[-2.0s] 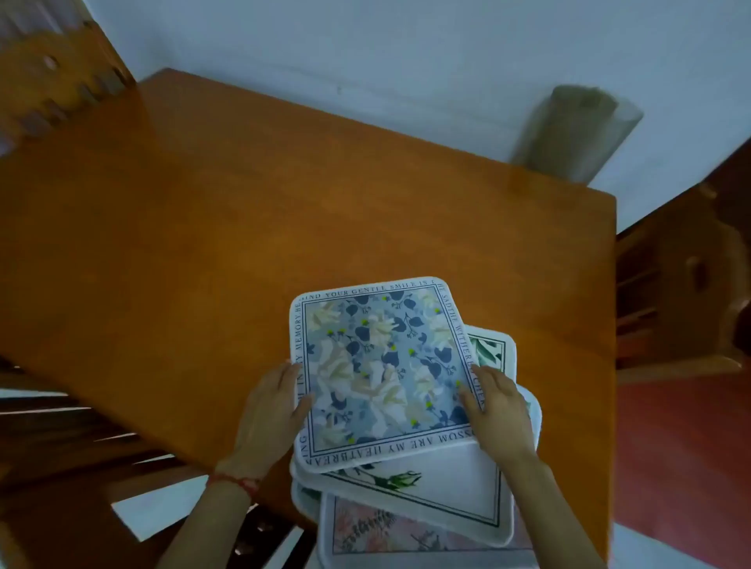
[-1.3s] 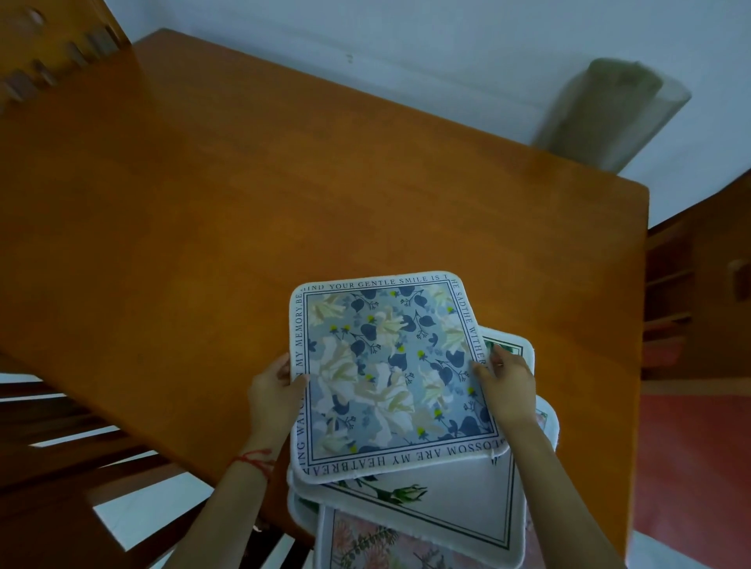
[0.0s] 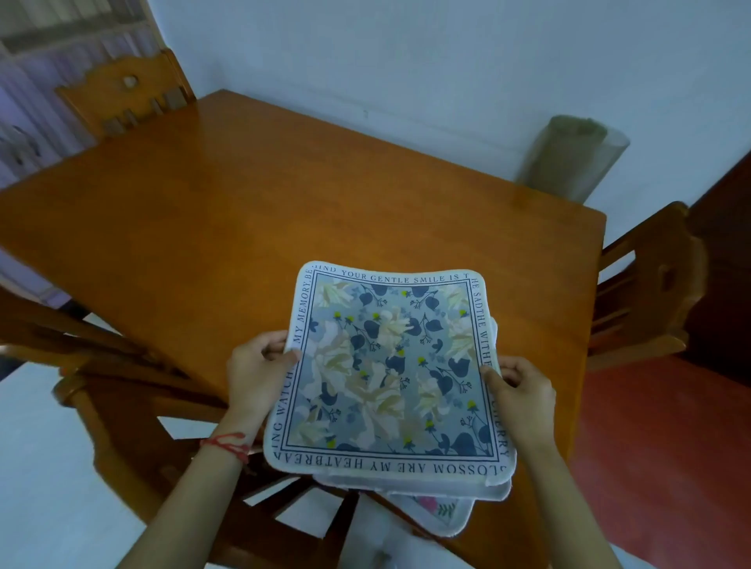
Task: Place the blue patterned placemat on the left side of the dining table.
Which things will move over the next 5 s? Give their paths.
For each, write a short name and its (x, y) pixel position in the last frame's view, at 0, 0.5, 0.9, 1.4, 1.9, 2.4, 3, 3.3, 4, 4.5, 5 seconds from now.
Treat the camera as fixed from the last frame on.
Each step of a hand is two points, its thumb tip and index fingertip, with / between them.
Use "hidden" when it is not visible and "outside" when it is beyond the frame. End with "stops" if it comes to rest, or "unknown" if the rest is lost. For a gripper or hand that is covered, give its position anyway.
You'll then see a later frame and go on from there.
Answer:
blue floral placemat: (391, 365) (373, 435) (342, 533) outside outside outside outside outside outside outside outside
left hand: (297, 347)/(298, 332) (260, 407)/(259, 380) (192, 491)/(194, 452) outside outside unknown
right hand: (484, 363)/(487, 362) (495, 439)/(497, 437) (502, 535)/(503, 538) outside outside outside outside outside outside outside outside

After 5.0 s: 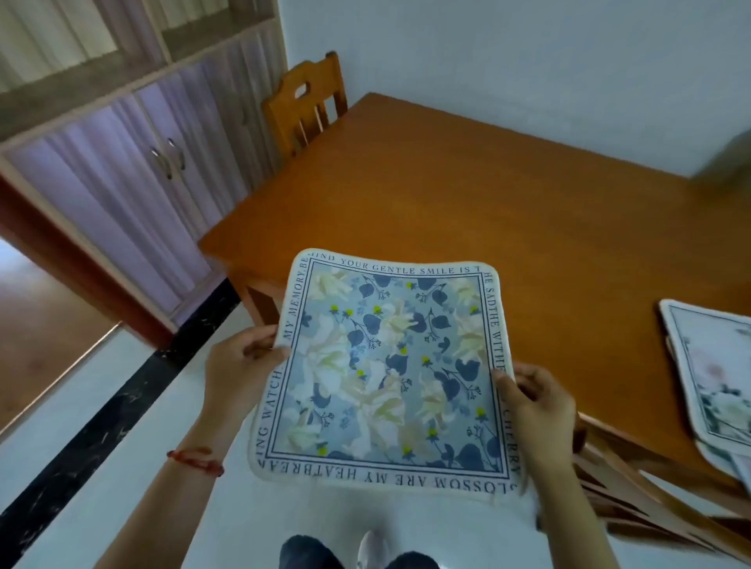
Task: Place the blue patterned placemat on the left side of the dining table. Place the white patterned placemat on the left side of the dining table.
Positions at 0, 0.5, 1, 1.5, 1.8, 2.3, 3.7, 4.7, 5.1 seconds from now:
blue floral placemat: (390, 364) (440, 308) (447, 279) (452, 274) (450, 277) (451, 275) (455, 268) stops
left hand: (286, 350)/(292, 332) (359, 271)/(363, 254) (381, 243)/(384, 231) (394, 246)/(395, 239) (396, 248)/(396, 242) (398, 246)/(397, 241) (402, 246)/(399, 242) (452, 266)/(446, 260) (525, 313)/(516, 304)
right hand: (497, 372)/(499, 371) (531, 327)/(533, 327) (527, 291)/(529, 291) (521, 284)/(522, 281) (516, 289)/(517, 289) (515, 289)/(517, 293) (521, 286)/(524, 292) (510, 302)/(528, 300) (588, 365)/(609, 364)

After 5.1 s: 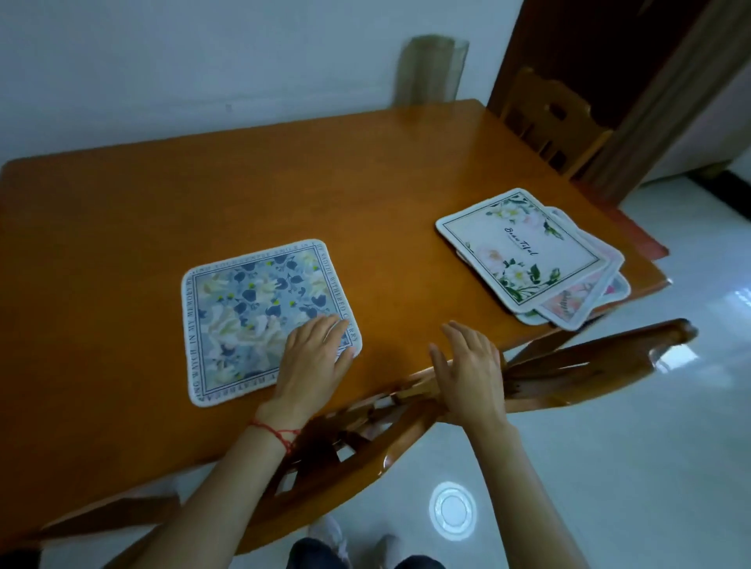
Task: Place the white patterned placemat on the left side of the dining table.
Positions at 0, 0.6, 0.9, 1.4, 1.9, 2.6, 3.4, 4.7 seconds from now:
left hand: (355, 343)/(343, 327) (537, 389)/(520, 359) (595, 443)/(589, 417) outside/(712, 534) outside outside outside outside/(725, 185)
right hand: (431, 344)/(443, 327) (603, 424)/(618, 415) (696, 537)/(706, 532) outside outside outside outside outside

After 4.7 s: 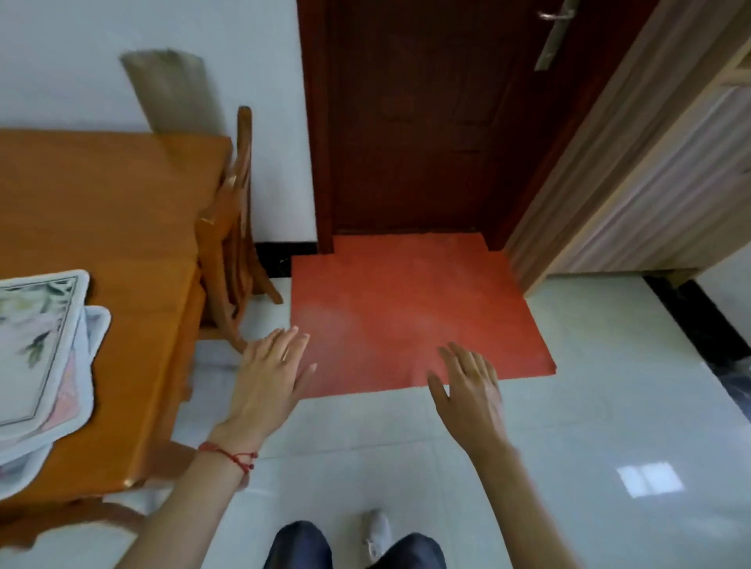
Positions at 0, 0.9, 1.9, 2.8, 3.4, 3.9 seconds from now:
white floral placemat with 'Beautiful' lettering: (26, 350) (26, 350) (26, 350) outside outside outside
left hand: (313, 349)/(297, 351) (152, 288)/(148, 306) (35, 340)/(24, 370) outside outside outside
right hand: (432, 368)/(440, 355) (268, 258)/(271, 251) (94, 254)/(93, 253) (0, 282)/(3, 281) (16, 289)/(6, 280) (3, 282)/outside

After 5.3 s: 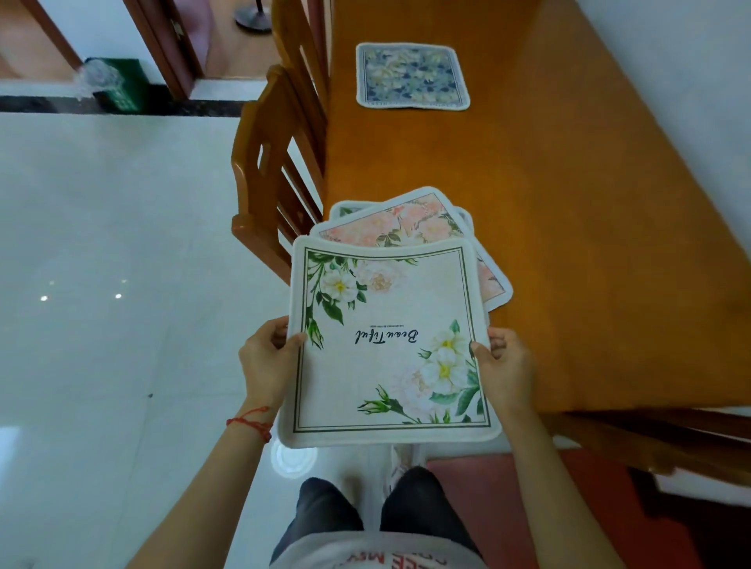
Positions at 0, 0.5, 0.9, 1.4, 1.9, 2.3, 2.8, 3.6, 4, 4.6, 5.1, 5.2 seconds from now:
white floral placemat with 'Beautiful' lettering: (388, 339) (363, 424) (297, 502) outside outside outside outside outside outside outside outside outside
left hand: (301, 332)/(296, 318) (266, 414)/(256, 398) (195, 513)/(179, 494) outside outside outside outside outside outside outside outside outside
right hand: (472, 342)/(483, 333) (458, 405)/(467, 392) (403, 445)/(412, 429) (213, 473)/(214, 459) (121, 420)/(131, 402) (114, 296)/(125, 284) (87, 168)/(94, 157) (143, 25)/(147, 18) outside outside outside outside

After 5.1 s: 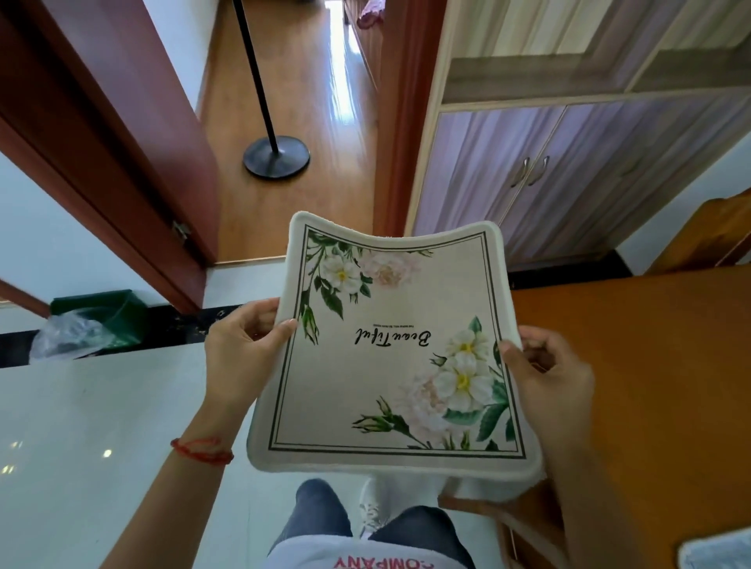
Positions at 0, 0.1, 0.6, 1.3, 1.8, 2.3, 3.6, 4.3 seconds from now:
white floral placemat with 'Beautiful' lettering: (393, 343) (402, 313) (445, 200) (566, 163) (641, 141) (705, 121) outside outside
left hand: (296, 320)/(290, 298) (312, 288)/(306, 268) (387, 164)/(388, 152) (524, 123)/(533, 116) (606, 107)/(617, 99) (678, 87)/(688, 83) outside outside
right hand: (501, 341)/(510, 331) (505, 314)/(513, 303) (525, 224)/(530, 221) (631, 204)/(637, 205) (706, 180)/(713, 174) outside outside outside

